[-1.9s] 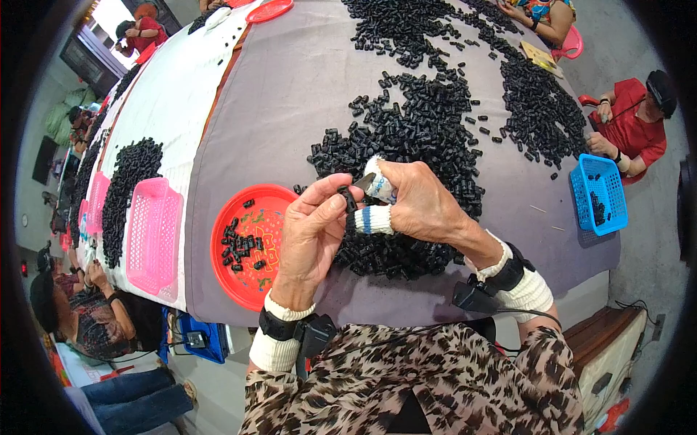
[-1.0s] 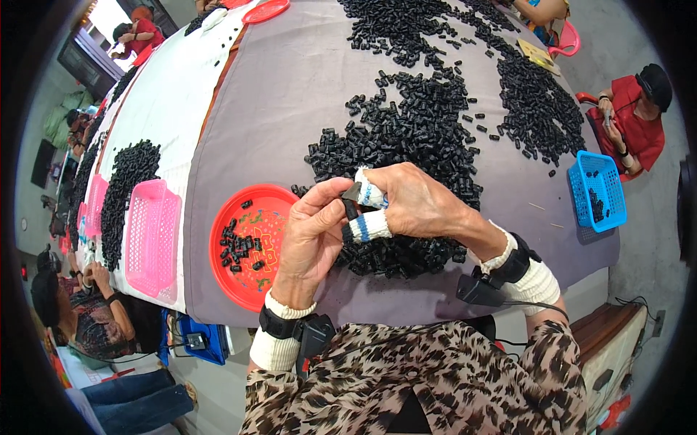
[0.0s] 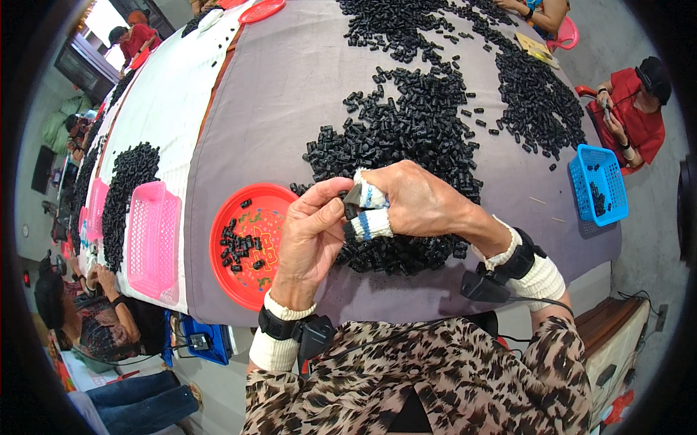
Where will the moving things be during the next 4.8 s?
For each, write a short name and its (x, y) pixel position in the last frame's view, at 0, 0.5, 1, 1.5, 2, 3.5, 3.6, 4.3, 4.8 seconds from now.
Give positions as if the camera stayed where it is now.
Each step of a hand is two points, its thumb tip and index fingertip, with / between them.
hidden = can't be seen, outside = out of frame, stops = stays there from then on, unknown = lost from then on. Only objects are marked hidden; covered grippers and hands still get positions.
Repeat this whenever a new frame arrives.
small metal trimming knife: (354, 196) (352, 196) (354, 202) (353, 196) (354, 196) (352, 205) (353, 205) (373, 154) (424, 168)
small black plastic part: (350, 208) (349, 209) (352, 211) (352, 211) (352, 212) (349, 216) (349, 216) (280, 217) (244, 218)
right hand: (357, 223)/(372, 202) (357, 231)/(374, 205) (360, 222)/(371, 205) (355, 235)/(374, 206) (355, 234)/(374, 207) (357, 230)/(372, 208) (357, 231)/(371, 208) (378, 169)/(383, 165) (438, 184)/(435, 189)

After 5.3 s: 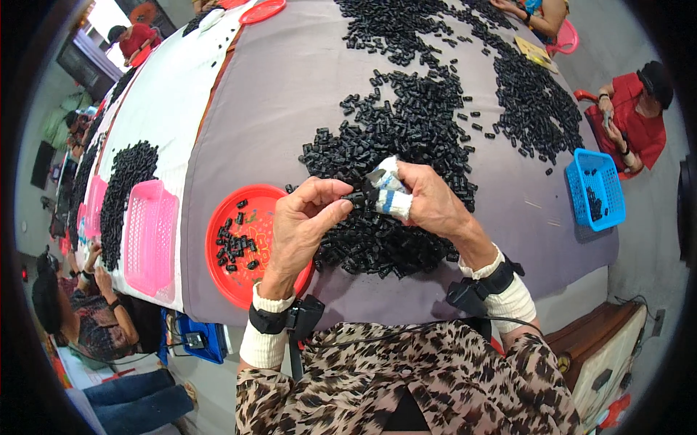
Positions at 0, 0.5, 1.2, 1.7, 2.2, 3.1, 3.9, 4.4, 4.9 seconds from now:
small metal trimming knife: (375, 176) (330, 189) (331, 196) (335, 197) (338, 201) (347, 186) (338, 194) stops
small black plastic part: (355, 198) (315, 204) (327, 210) (332, 212) (334, 215) (334, 202) (333, 209) stops
left hand: (346, 204)/(348, 190) (298, 203)/(309, 180) (310, 201)/(321, 182) (317, 202)/(329, 184) (321, 202)/(332, 185) (324, 206)/(326, 178) (317, 207)/(326, 183) (318, 205)/(329, 184) (323, 204)/(331, 183)
right hand: (376, 198)/(373, 191) (322, 218)/(332, 200) (328, 234)/(342, 198) (334, 232)/(355, 206) (337, 233)/(356, 208) (337, 219)/(359, 197) (342, 224)/(361, 204) stops

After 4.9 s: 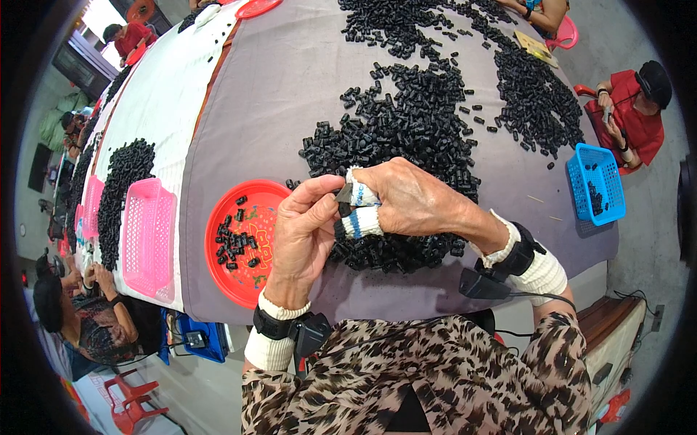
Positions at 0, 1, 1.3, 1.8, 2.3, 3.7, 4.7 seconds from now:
right hand: (345, 223)/(368, 199) (351, 230)/(369, 202) (350, 230)/(372, 204) (350, 226)/(372, 200) (351, 229)/(374, 203) (349, 229)/(361, 203) (364, 218)/(370, 203)

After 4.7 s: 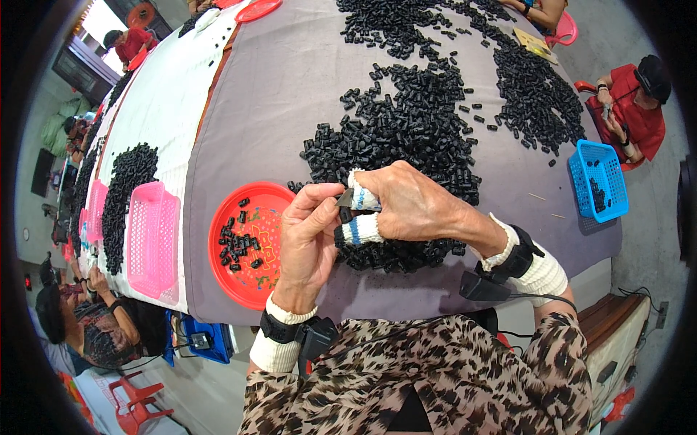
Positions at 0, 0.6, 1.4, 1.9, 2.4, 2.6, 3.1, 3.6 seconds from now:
small metal trimming knife: (345, 199) (344, 193) (413, 149) (403, 167) (365, 173) (346, 176) (335, 183) (344, 186)
small black plastic part: (344, 213) (344, 206) (263, 225) stops
small black plastic part: hidden hidden hidden (376, 190) (338, 194) (322, 194) (327, 198) (340, 200)
left hand: (329, 200)/(335, 186) (337, 205)/(336, 184) (367, 203)/(358, 197) (371, 195)/(367, 190) (324, 194)/(332, 174) (303, 189)/(316, 170) (307, 189)/(325, 170) (323, 186)/(337, 172)
right hand: (363, 218)/(369, 203) (353, 218)/(366, 202) (423, 168)/(427, 169) (405, 186)/(403, 178) (353, 205)/(357, 188) (334, 211)/(350, 192) (333, 226)/(353, 188) (344, 219)/(359, 191)

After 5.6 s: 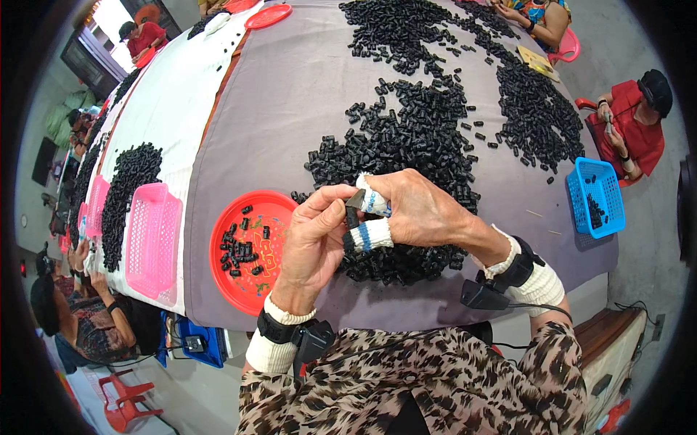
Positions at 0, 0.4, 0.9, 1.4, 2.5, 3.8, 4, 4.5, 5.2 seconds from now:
small metal trimming knife: (356, 200) (357, 202) (358, 199) (358, 198) (355, 194) (357, 196) (357, 189) (357, 176) (417, 164)
small black plastic part: (352, 215) (353, 214) (354, 215) (350, 212) (350, 210) (349, 211) (349, 202) (312, 198) (263, 235)
left hand: (333, 202)/(350, 189) (336, 198)/(353, 186) (339, 199)/(353, 190) (336, 200)/(348, 188) (335, 196)/(352, 183) (335, 200)/(349, 186) (342, 205)/(350, 184) (310, 204)/(316, 187) (373, 215)/(365, 206)
right hand: (351, 239)/(368, 213) (356, 235)/(375, 208) (357, 237)/(377, 209) (353, 235)/(373, 210) (364, 221)/(371, 205) (355, 231)/(369, 208) (355, 225)/(370, 202) (352, 210)/(368, 193) (417, 186)/(426, 190)

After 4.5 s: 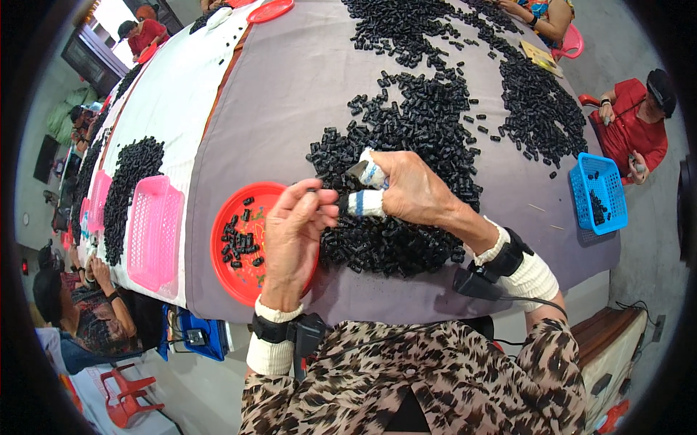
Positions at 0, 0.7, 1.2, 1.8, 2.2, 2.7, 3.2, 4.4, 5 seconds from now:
small metal trimming knife: (357, 170) (419, 158) (408, 166) (359, 159) (348, 170) (352, 173) (352, 175) (355, 183) (355, 192)
small black plastic part: (313, 192) (264, 230) stops
small black plastic part: hidden hidden (365, 193) (330, 181) (329, 184) (347, 189) (348, 191) (351, 199) (349, 201)
left hand: (309, 198)/(316, 181) (375, 210)/(366, 201) (367, 202)/(367, 186) (306, 172)/(324, 156) (306, 173)/(326, 160) (328, 176)/(347, 161) (330, 178)/(349, 165) (332, 185)/(348, 172) (339, 186)/(353, 175)
right hand: (352, 204)/(368, 186) (419, 180)/(428, 184) (415, 187)/(417, 188) (340, 196)/(354, 178) (338, 213)/(353, 184) (348, 215)/(366, 183) (352, 210)/(374, 187) (357, 221)/(370, 195) (360, 221)/(375, 202)

